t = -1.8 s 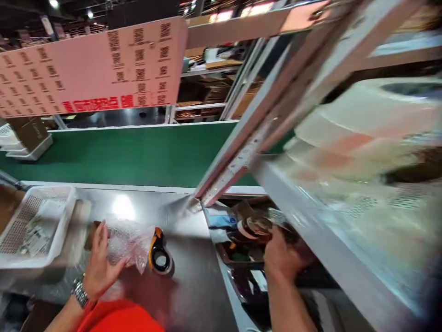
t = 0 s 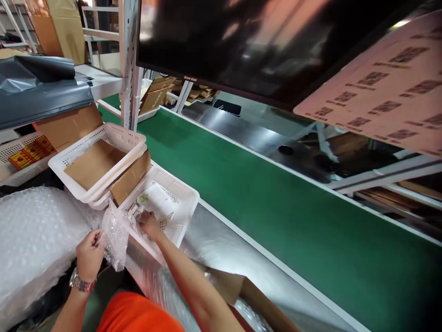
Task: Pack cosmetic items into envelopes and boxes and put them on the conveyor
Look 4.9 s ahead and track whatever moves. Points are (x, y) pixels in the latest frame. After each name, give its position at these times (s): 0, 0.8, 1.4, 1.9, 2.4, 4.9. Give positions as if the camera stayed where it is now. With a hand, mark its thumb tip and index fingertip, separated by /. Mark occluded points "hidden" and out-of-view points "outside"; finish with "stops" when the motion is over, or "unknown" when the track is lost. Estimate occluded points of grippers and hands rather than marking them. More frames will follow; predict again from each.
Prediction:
bubble wrap pouch: (115, 235) (124, 253) (169, 254) (211, 256) (225, 291) (227, 286)
small white cosmetic tube: hidden (153, 210) (195, 272) (226, 295) (227, 293) (226, 290)
left hand: (104, 234)/(104, 230) (116, 235)/(120, 226) (174, 232)/(171, 228) (234, 283)/(226, 272) (219, 270)/(217, 258) (227, 303)/(217, 277)

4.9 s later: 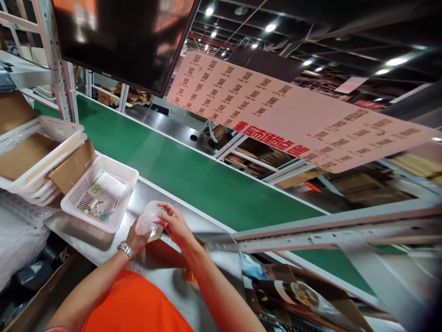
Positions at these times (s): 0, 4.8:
bubble wrap pouch: (151, 220) (170, 240)
narrow open cardboard box: (168, 253) (178, 236)
right hand: (159, 214)/(159, 205) (187, 240)/(193, 253)

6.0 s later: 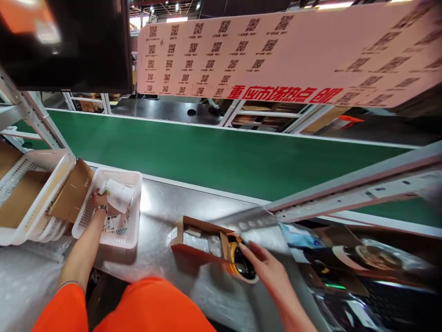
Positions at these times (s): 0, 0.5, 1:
flat white packet with green print: (117, 195) (146, 205) hidden
left hand: (105, 191)/(101, 188) (130, 196)/(124, 187) unknown
right hand: (239, 244)/(241, 242) (184, 224)/(195, 198) unknown

